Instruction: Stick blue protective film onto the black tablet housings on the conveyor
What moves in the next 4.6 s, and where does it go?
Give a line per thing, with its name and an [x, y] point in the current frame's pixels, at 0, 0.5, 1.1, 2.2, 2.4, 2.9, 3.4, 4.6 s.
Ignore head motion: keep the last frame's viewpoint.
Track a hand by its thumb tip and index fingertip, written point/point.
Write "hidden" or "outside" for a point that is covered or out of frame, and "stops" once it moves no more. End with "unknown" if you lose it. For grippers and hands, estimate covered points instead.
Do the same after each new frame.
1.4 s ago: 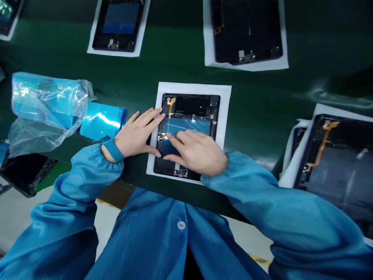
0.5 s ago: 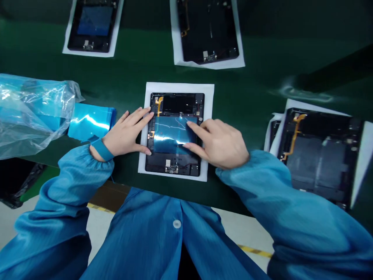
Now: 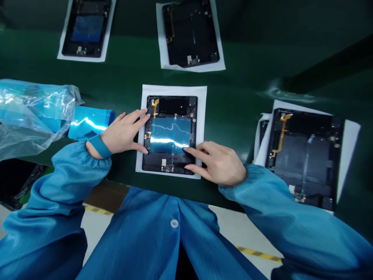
black tablet housing on white sheet: [170, 135] [169, 136] [186, 104] [226, 35] stops
black tablet housing on white sheet: [190, 33] [190, 33] [190, 33] [163, 117] [167, 133] [174, 129] stops
blue protective film sheet: hidden hidden hidden hidden [95, 123] [84, 127] [129, 161] [82, 144]
pale blue film backing liner: hidden hidden hidden hidden hidden hidden [132, 158] [108, 187]
left hand: [149, 148]/[151, 115] [174, 92]/[173, 94] [170, 41]/[170, 38] [130, 126]/[123, 127] [110, 129]/[99, 129] [95, 129]/[93, 133] [126, 167]/[122, 171] [61, 156]/[53, 154]
right hand: [187, 165]/[187, 148] [195, 142]/[201, 124] [212, 110]/[207, 111] [186, 118]/[179, 127] [186, 141]/[185, 142] [162, 159]/[165, 143] [126, 178]/[133, 158] [108, 194]/[109, 188]

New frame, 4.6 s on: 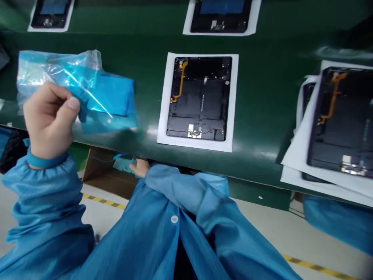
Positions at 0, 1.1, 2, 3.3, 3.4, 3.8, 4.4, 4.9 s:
blue protective film sheet: [105, 101] [193, 123] [208, 105] [208, 104] [207, 105] [207, 107] [205, 107] [199, 104]
left hand: [85, 108]/[75, 110] [175, 108]/[171, 102] [169, 109]/[170, 110] [172, 111]/[174, 113] [172, 111]/[174, 113] [172, 111]/[173, 112] [172, 112]/[173, 112] [181, 110]/[189, 107]
right hand: [125, 170]/[125, 165] [214, 119]/[219, 122] [222, 93]/[230, 101] [219, 91]/[230, 101] [219, 93]/[229, 101] [219, 98]/[227, 102] [220, 100]/[226, 100] [228, 84]/[229, 94]

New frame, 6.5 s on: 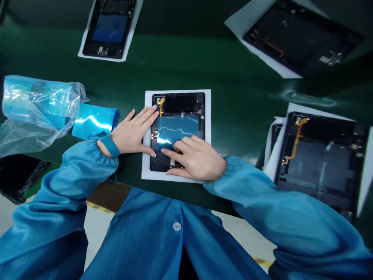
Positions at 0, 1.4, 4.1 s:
black tablet housing on white sheet: [178, 132] [171, 115] [128, 28]
blue protective film sheet: [178, 132] [170, 118] [128, 30]
left hand: [157, 154]/[158, 112] [160, 58]/[154, 62] [145, 137]/[137, 135]
right hand: [168, 169]/[166, 144] [198, 128]/[194, 128] unknown

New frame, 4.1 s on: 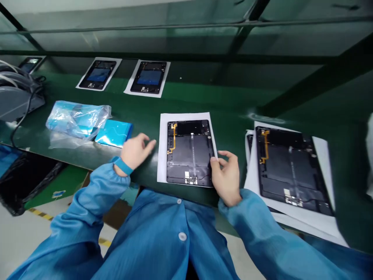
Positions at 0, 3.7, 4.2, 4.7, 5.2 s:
blue protective film sheet: hidden [197, 136] [192, 145] stops
left hand: [153, 143]/[147, 142] [167, 156]/[168, 154] [168, 161]/[168, 158] stops

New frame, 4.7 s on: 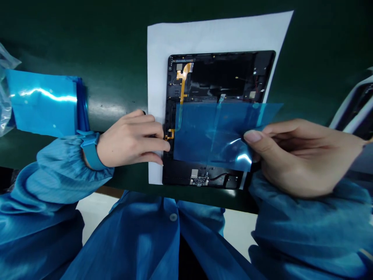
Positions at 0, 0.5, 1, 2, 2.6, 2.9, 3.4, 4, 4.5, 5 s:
black tablet housing on white sheet: [214, 121] [214, 121] [214, 121] [214, 121] [214, 121] [214, 121] [214, 121] [214, 121] [214, 121] [201, 130]
blue protective film sheet: [219, 135] [217, 135] [215, 131] [219, 144] [216, 148] [216, 148] [216, 148] [216, 148] [216, 148] [215, 137]
left hand: [167, 163]/[165, 148] [167, 163]/[166, 148] [165, 161]/[165, 148] [179, 144]/[183, 131] [200, 134]/[230, 121] [173, 164]/[180, 93] [172, 167]/[179, 91] [174, 168]/[180, 91] [172, 165]/[176, 91] [225, 46]/[220, 24]
right hand: [241, 133]/[250, 135] [241, 134]/[253, 135] [238, 134]/[248, 135] [263, 126]/[263, 126] [258, 129]/[249, 128] [184, 152]/[185, 120] [189, 162]/[193, 125] [193, 190]/[189, 157] [223, 176]/[232, 143] [249, 149]/[253, 126]

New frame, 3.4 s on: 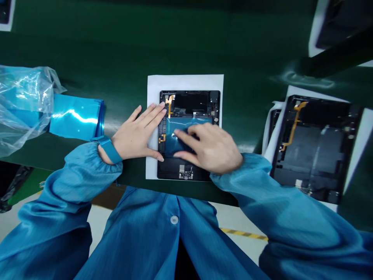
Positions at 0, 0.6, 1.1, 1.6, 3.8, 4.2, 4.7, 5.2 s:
black tablet housing on white sheet: [189, 135] [189, 135] [189, 135] [184, 135] outside stops
black tablet housing on white sheet: [345, 19] [345, 19] [345, 19] [345, 19] [250, 4] [202, 100] [193, 127] [201, 128]
blue protective film sheet: [184, 136] [184, 136] [184, 136] [191, 135] outside stops
left hand: [164, 161]/[166, 108] [165, 161]/[167, 108] [164, 160]/[164, 109] [190, 86]/[187, 76] [167, 79]/[166, 75] [169, 98]/[173, 112] [100, 121]/[89, 119] [81, 120]/[78, 127]
right hand: [175, 155]/[177, 130] [179, 178]/[175, 153] [202, 167]/[205, 143] [215, 145]/[215, 130] [270, 10]/[271, 10] [230, 117]/[221, 118] [222, 149]/[220, 139] [190, 164]/[193, 147]

